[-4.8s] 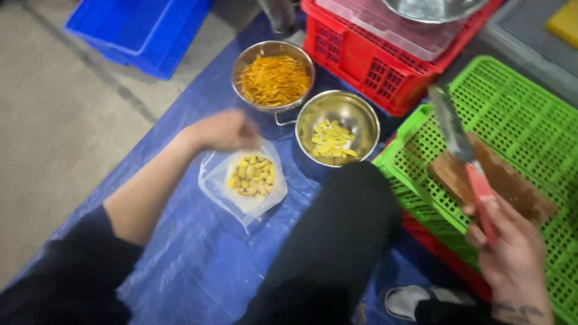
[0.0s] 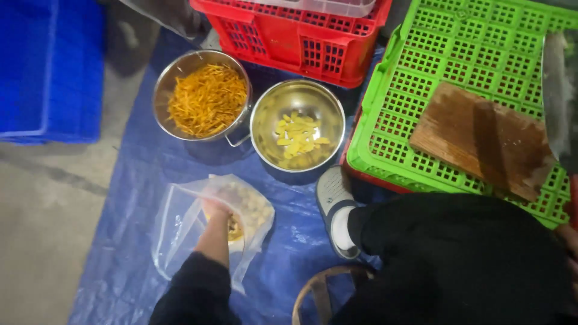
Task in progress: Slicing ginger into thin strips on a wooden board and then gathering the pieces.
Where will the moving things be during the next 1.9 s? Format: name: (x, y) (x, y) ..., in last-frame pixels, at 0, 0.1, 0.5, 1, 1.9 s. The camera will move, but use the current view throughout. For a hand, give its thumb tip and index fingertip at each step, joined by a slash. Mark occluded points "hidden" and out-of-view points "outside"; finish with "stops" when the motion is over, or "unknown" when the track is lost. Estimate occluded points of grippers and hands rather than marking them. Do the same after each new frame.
peeled ginger piece: hidden hidden (310, 125) (537, 144) (515, 156)
left hand: (196, 196)/(208, 188) (234, 202)/(225, 191) (331, 140)/(312, 125) outside/(558, 130) outside

